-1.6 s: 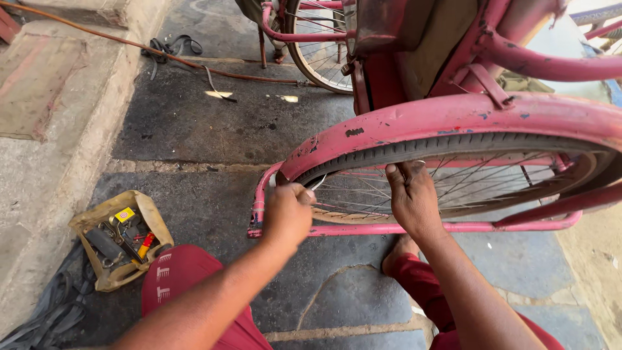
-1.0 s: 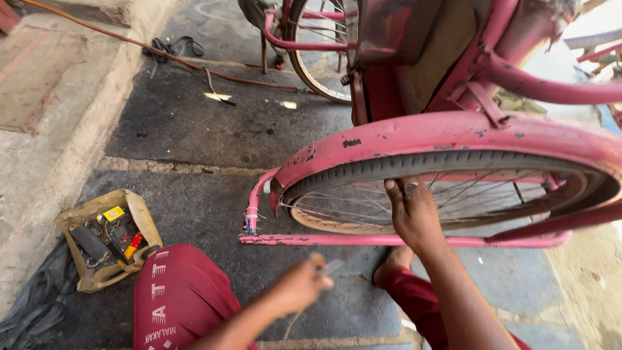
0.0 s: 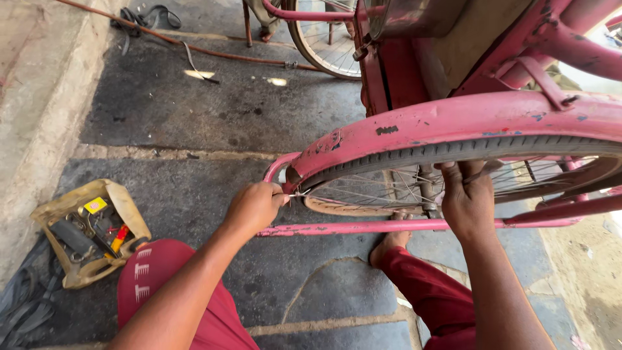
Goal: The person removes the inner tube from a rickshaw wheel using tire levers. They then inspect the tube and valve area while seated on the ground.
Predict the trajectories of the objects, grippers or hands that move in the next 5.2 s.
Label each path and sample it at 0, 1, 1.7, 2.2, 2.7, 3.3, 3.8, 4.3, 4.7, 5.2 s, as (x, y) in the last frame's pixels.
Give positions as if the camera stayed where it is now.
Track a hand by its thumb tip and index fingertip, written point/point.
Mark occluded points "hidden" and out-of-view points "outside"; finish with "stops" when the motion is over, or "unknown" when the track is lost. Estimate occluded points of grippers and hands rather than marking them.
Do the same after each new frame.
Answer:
flat metal tire lever: (294, 195) (391, 304) (348, 299) (315, 295) stops
metal lever with socket end: (486, 168) (452, 185) hidden hidden hidden hidden hidden hidden hidden hidden
spoked rickshaw wheel with tire: (442, 178) (448, 179) (424, 179) (424, 179) (429, 178) (431, 179) (430, 181) (425, 182) stops
left hand: (286, 195)/(278, 199) (383, 326)/(384, 325) (280, 212)/(270, 205) (270, 202)/(274, 215) (272, 198)/(276, 213) (265, 202)/(268, 219) (263, 202)/(264, 219) (266, 205)/(268, 214) (266, 201)/(267, 211) (257, 200)/(257, 212)
right hand: (446, 159)/(445, 156) (432, 177)/(431, 166) (364, 225)/(370, 235) (340, 199)/(352, 188) (399, 160)/(394, 163) (474, 149)/(450, 143) (460, 167)/(441, 165) (328, 181)/(331, 183) (547, 140)/(522, 133) (527, 169)/(518, 150)

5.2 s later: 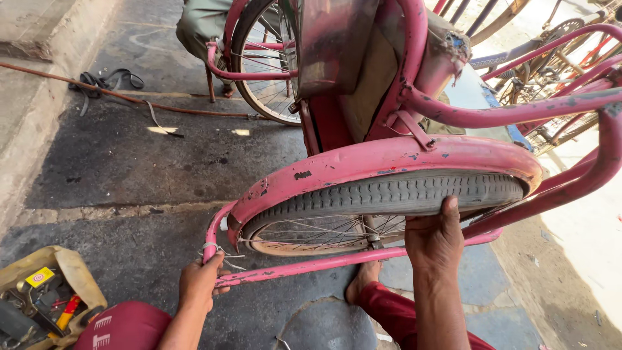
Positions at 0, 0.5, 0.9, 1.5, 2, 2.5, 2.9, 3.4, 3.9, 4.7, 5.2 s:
pink rickshaw: (377, 119) (382, 118) (374, 117) (390, 125) (396, 123) (371, 117) (373, 117) (374, 117) (389, 123) (401, 123) (384, 120)
left hand: (221, 252)/(222, 264) (229, 250)/(227, 265) (220, 255)/(218, 269) (226, 260)/(221, 275) (229, 254)/(225, 267) (206, 257)/(199, 269) (211, 257)/(205, 268) (207, 259)/(201, 272) (224, 254)/(226, 266) (229, 255)/(231, 260) (230, 194)/(229, 180)
right hand: (457, 196)/(449, 180) (337, 204)/(334, 199) (270, 229)/(276, 224) (278, 236)/(285, 233) (487, 171)/(469, 158) (438, 190)/(422, 173) (299, 220)/(302, 214) (277, 237)/(281, 231) (308, 219)/(313, 213) (458, 174)/(447, 165) (441, 195)/(430, 180)

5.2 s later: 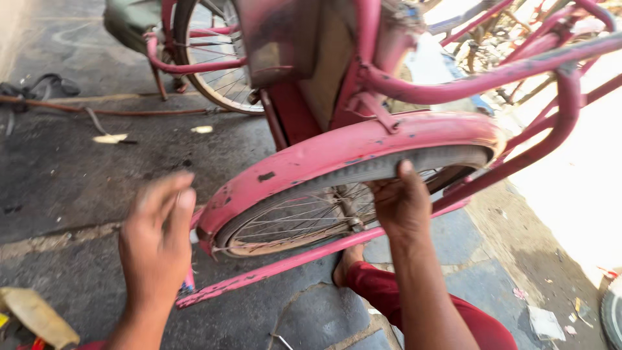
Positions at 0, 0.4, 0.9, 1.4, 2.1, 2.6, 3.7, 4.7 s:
left hand: (185, 203)/(183, 187) (311, 117)/(304, 146) (314, 142)/(317, 157) (325, 236)/(316, 206) (285, 222)/(264, 189) (266, 231)/(262, 194) (263, 238)/(273, 192) (337, 209)/(338, 162)
right hand: (407, 168)/(394, 154) (406, 176)/(392, 165) (358, 171)/(349, 174) (367, 178)/(354, 171) (298, 204)/(290, 210) (258, 251)/(257, 233) (353, 196)/(349, 168) (348, 167)/(343, 153)

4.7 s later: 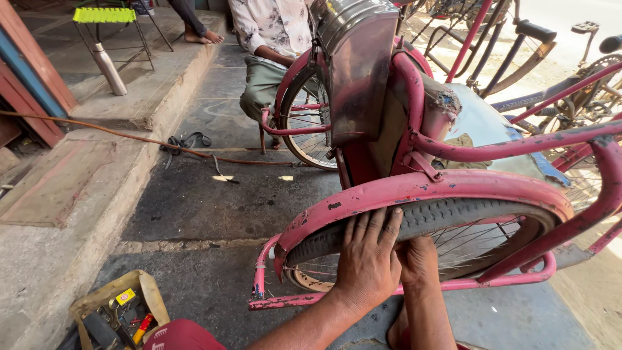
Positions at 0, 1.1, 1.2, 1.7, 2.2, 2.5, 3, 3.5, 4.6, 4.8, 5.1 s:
black inner tube: hidden (466, 272) (509, 258) (509, 258) (509, 258) (509, 258) (509, 258) (466, 265) (364, 315) (347, 313) (375, 327)
left hand: (393, 249)/(396, 207) (382, 244)/(394, 202) (381, 245)/(393, 202) (375, 249)/(391, 204) (378, 249)/(390, 206) (375, 252)/(391, 206) (375, 253)/(392, 206) (377, 254)/(390, 204) (385, 259)/(393, 204) (381, 259)/(391, 207) (288, 271)/(287, 256)
right hand: (409, 220)/(406, 207) (445, 274)/(450, 269) (449, 245)/(448, 237) (455, 226)/(446, 215) (431, 221)/(398, 207) (450, 222)/(424, 204) (469, 220)/(440, 200) (501, 231)/(492, 239) outside (331, 328)/(337, 348) outside

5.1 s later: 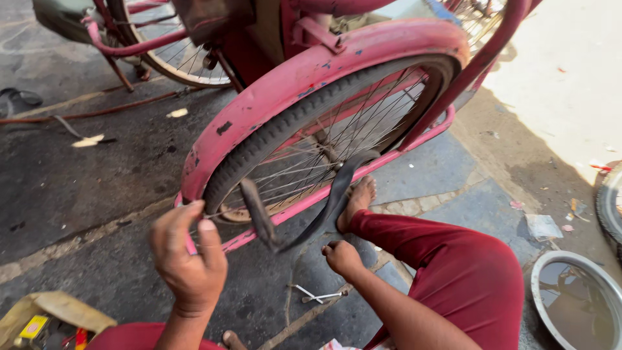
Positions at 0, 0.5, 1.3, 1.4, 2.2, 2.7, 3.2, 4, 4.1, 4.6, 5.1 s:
black inner tube: (319, 222) (319, 222) (357, 228) (360, 225) (326, 213) (353, 230) (357, 224) (392, 216) (394, 213) (392, 213) (393, 222)
pink rickshaw: (287, 39) (298, 51) (295, 78) (296, 79) (292, 49) (277, 55) (282, 72) (318, 91) (320, 92) (317, 93) (309, 89)
left hand: (204, 222)/(195, 207) (190, 243)/(201, 249) (194, 250)/(213, 266) (196, 249)/(213, 266) (191, 237)/(204, 253) (174, 247)/(186, 265) (192, 241)/(205, 262) (244, 233)/(254, 246) (245, 232)/(255, 244) (239, 235)/(249, 246) (229, 241)/(237, 253)
right hand: (321, 246)/(326, 253) (312, 253)/(312, 248) (366, 169)/(372, 165) (368, 169)/(373, 166) (395, 197)/(393, 203) (423, 199)/(427, 196) (307, 244)/(311, 229) (319, 222)/(312, 205) (313, 214)/(306, 201) (317, 215)/(309, 201) (322, 224)/(315, 212)

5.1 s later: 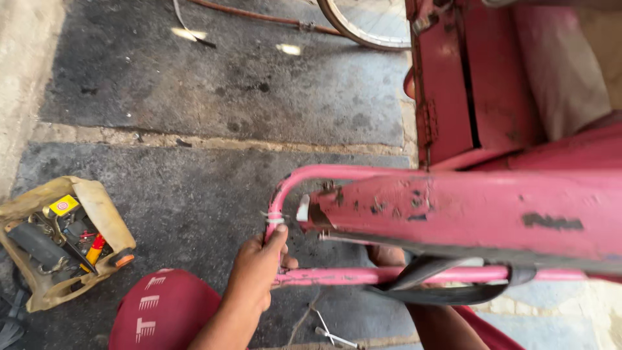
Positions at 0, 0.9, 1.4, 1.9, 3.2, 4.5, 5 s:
black inner tube: (447, 289) (414, 276) (410, 281) (409, 281) (450, 311) stops
spoked rickshaw wheel with tire: (476, 255) (476, 255) (476, 255) (476, 255) (568, 273) (571, 278) (553, 262)
pink rickshaw: (520, 131) (543, 95) (530, 95) (526, 94) (529, 54) (532, 50) (522, 29)
left hand: (282, 229)/(283, 246) (283, 208)/(274, 224) (282, 218)/(264, 224) (276, 219)/(259, 224) (277, 209)/(269, 208) stops
right hand: (369, 241)/(367, 225) (316, 242)/(319, 221) (337, 232)/(349, 212) (363, 249)/(363, 241) (347, 230)/(363, 204) (387, 221)/(407, 210) (358, 204)/(368, 202)

